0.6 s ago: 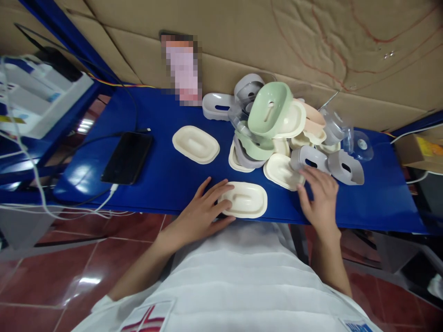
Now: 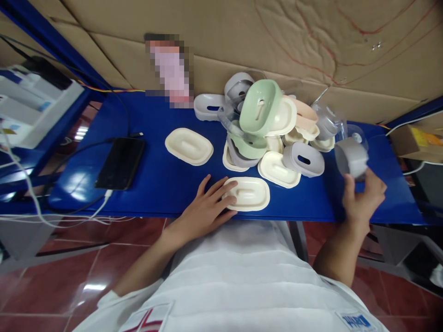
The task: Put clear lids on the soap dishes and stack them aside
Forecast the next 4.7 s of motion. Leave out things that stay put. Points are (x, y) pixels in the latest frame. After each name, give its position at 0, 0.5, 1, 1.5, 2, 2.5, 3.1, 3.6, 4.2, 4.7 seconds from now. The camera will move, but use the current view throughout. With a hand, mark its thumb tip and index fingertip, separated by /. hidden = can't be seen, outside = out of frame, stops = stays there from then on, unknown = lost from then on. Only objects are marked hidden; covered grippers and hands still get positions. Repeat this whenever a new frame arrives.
cream soap dish base: (247, 194) (244, 192) (227, 198) hidden hidden hidden hidden hidden hidden hidden
gray slotted soap dish tray: (351, 158) (293, 198) (250, 196) (246, 195) (247, 196) (242, 196) (242, 202) (242, 202) (242, 201) (186, 191)
clear lid with sticker: (341, 132) (341, 132) (341, 132) (341, 132) (342, 135) (265, 196) (241, 198) (242, 199) (242, 198) (184, 191)
left hand: (234, 210)/(234, 204) (229, 208)/(232, 205) (233, 213)/(242, 190) (232, 213)/(239, 198) (231, 213)/(238, 196) (234, 216)/(232, 192) (232, 221)/(236, 205) (230, 219)/(239, 212) (231, 218)/(236, 215) (183, 213)/(176, 206)
right hand: (343, 176)/(356, 165) (302, 187)/(294, 180) (260, 179)/(252, 179) (255, 218)/(246, 205) (333, 143)/(351, 133) (283, 201)/(276, 196) (257, 222)/(252, 199) (259, 222)/(251, 211) (258, 219)/(248, 209) (250, 201)/(235, 185)

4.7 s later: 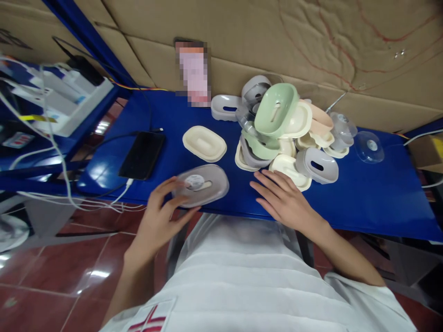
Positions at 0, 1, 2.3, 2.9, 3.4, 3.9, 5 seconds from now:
gray slotted soap dish tray: (203, 185) (180, 135) stops
clear lid with sticker: (201, 184) (178, 133) stops
cream soap dish base: (204, 144) (223, 179) hidden hidden hidden hidden hidden
gray slotted soap dish tray: (318, 165) (318, 165) (256, 195) (257, 198) stops
clear lid with sticker: (246, 119) (246, 119) (246, 119) (246, 119) (248, 122) (252, 195) (256, 197)
left hand: (196, 206)/(192, 199) (210, 200)/(221, 190) (242, 212)/(246, 206) (242, 216)/(248, 207) (234, 203)/(240, 193) (238, 207)/(236, 188) (243, 214)/(249, 201)
right hand: (261, 200)/(248, 184) (282, 195)/(276, 181) (260, 217)/(248, 208) (262, 175)/(261, 152) (250, 136)/(251, 134) (275, 207)/(275, 208) (266, 219)/(262, 202)

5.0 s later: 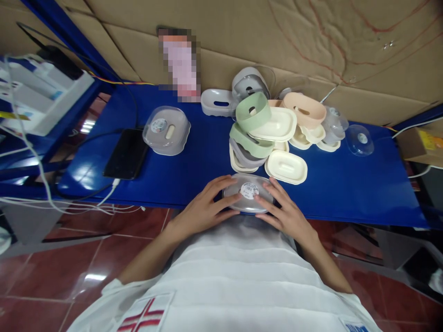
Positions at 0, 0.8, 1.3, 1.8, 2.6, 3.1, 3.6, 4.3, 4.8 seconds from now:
gray slotted soap dish tray: (248, 196) (233, 192) (188, 177) (157, 161) (159, 157) stops
clear lid with sticker: (248, 193) (233, 190) (187, 175) (155, 159) (157, 155) stops
cream soap dish base: (287, 167) (287, 167) (285, 168) (284, 171) (254, 188) (254, 188) (252, 188) hidden hidden
peach slotted soap dish tray: (305, 109) (305, 109) (305, 109) (305, 109) (305, 109) (305, 109) (306, 143) (253, 184) (254, 185)
left hand: (236, 210)/(241, 197) (221, 206)/(222, 196) (193, 194)/(182, 186) (175, 176)/(151, 169) (238, 210)/(246, 204) (238, 208)/(245, 204) (235, 205)/(242, 197) stops
right hand: (260, 214)/(254, 198) (260, 213)/(261, 190) (286, 191)/(285, 174) (288, 191)/(283, 181) (297, 172)/(294, 157) (305, 131)/(312, 119) (311, 175)/(315, 164) (267, 203)/(258, 193) (304, 109)/(323, 81)

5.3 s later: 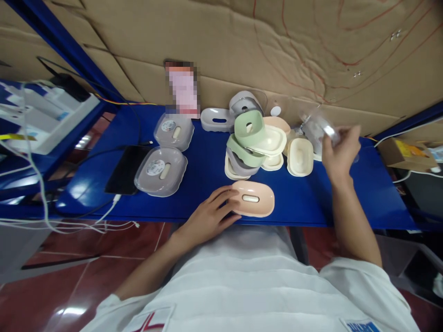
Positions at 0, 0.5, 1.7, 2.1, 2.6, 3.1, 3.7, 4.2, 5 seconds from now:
peach slotted soap dish tray: (252, 199) (253, 203) (251, 201) (242, 207) (207, 190) (201, 148) (202, 143) stops
clear lid with sticker: (320, 126) (272, 197) (252, 199) (243, 206) (206, 187) (201, 144) (202, 140) stops
cream soap dish base: (300, 157) (300, 157) (300, 157) (300, 157) (300, 157) (300, 157) (300, 160) (298, 168) (290, 196)
cream soap dish base: (234, 172) (234, 172) (234, 172) (234, 172) (234, 172) (234, 172) (239, 174) (238, 188) (239, 190)
left hand: (239, 215)/(241, 208) (238, 217)/(245, 196) (237, 216)/(242, 193) (225, 224)/(235, 216) (202, 208)/(202, 201) (211, 172)/(204, 151) (242, 199)/(247, 181) (242, 205)/(232, 202) (235, 201)/(238, 201)
right hand: (325, 134)/(332, 130) (275, 208)/(271, 193) (255, 222)/(246, 207) (248, 229)/(239, 213) (257, 215)/(254, 191) (257, 216)/(250, 195) (284, 183)/(289, 165) (292, 182)/(290, 170) (297, 216)/(290, 208)

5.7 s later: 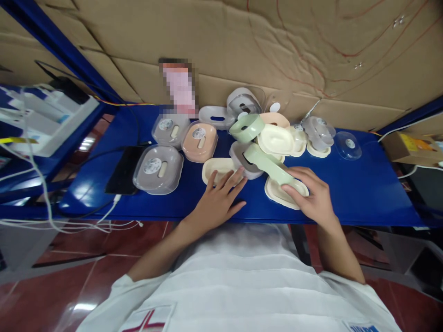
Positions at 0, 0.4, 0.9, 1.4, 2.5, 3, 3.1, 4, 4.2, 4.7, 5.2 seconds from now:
cream soap dish base: (285, 193) (279, 197) (256, 211) hidden hidden hidden hidden hidden hidden hidden hidden
green slotted soap dish tray: (274, 170) (286, 186) (259, 195) (255, 199) (253, 202) (252, 201) (252, 201) (204, 207) (185, 205) (194, 182) (194, 182)
clear lid with sticker: hidden (241, 119) (241, 119) (241, 119) (253, 199) (253, 199) (253, 199) (205, 204) (185, 202) (193, 178) (193, 178)
cream soap dish base: (220, 172) (218, 172) (218, 172) (218, 172) (218, 172) (218, 172) (218, 172) (218, 172) (218, 172) (218, 172) (234, 164)
gray slotted soap dish tray: (246, 160) (246, 160) (246, 160) (246, 160) (246, 160) (246, 160) (246, 160) (246, 160) (246, 160) (243, 162) (269, 175)
left hand: (243, 201)/(248, 180) (256, 214)/(268, 195) (245, 211)/(250, 204) (241, 215)/(244, 211) (241, 215)/(245, 197) (242, 216)/(250, 199) (242, 217)/(249, 200) (198, 226)/(192, 212) (189, 223)/(173, 214) (201, 203)/(193, 191) (247, 196)/(245, 174)
right hand: (281, 186)/(280, 173) (294, 208)/(295, 197) (269, 217)/(262, 208) (269, 167)/(257, 157) (262, 213)/(256, 197) (255, 218)/(242, 208) (256, 218)/(242, 209) (256, 223)/(251, 201) (252, 218)/(243, 200) (245, 193)/(246, 171) (284, 192)/(283, 181)

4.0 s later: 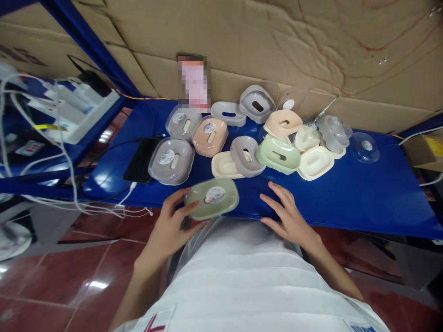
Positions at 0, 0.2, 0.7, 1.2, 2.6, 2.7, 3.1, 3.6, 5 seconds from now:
green slotted soap dish tray: (212, 199) (194, 196) (204, 174) stops
clear lid with sticker: (213, 196) (194, 193) (203, 170) stops
cream soap dish base: (228, 165) (228, 165) (228, 165) (245, 158) hidden hidden hidden hidden hidden
gray slotted soap dish tray: (247, 156) (247, 156) (253, 157) (279, 172) (259, 188) (259, 188) (261, 194) (262, 197) (259, 197)
clear lid with sticker: (307, 136) (307, 136) (307, 136) (307, 136) (310, 137) (310, 136) (324, 168) (264, 193) (261, 196)
left hand: (205, 217)/(201, 202) (197, 214)/(183, 203) (210, 195)/(203, 182) (255, 192)/(254, 170) (251, 204)/(255, 198) (250, 204)/(255, 198) (252, 208)/(259, 196) (251, 209)/(260, 193) (252, 211)/(256, 199)
right hand: (263, 219)/(259, 197) (258, 214)/(251, 196) (253, 189)/(256, 166) (293, 191)/(292, 179) (302, 137)/(305, 127) (304, 132)/(306, 126) (319, 179)/(324, 167) (274, 212)/(275, 194) (270, 214)/(263, 196)

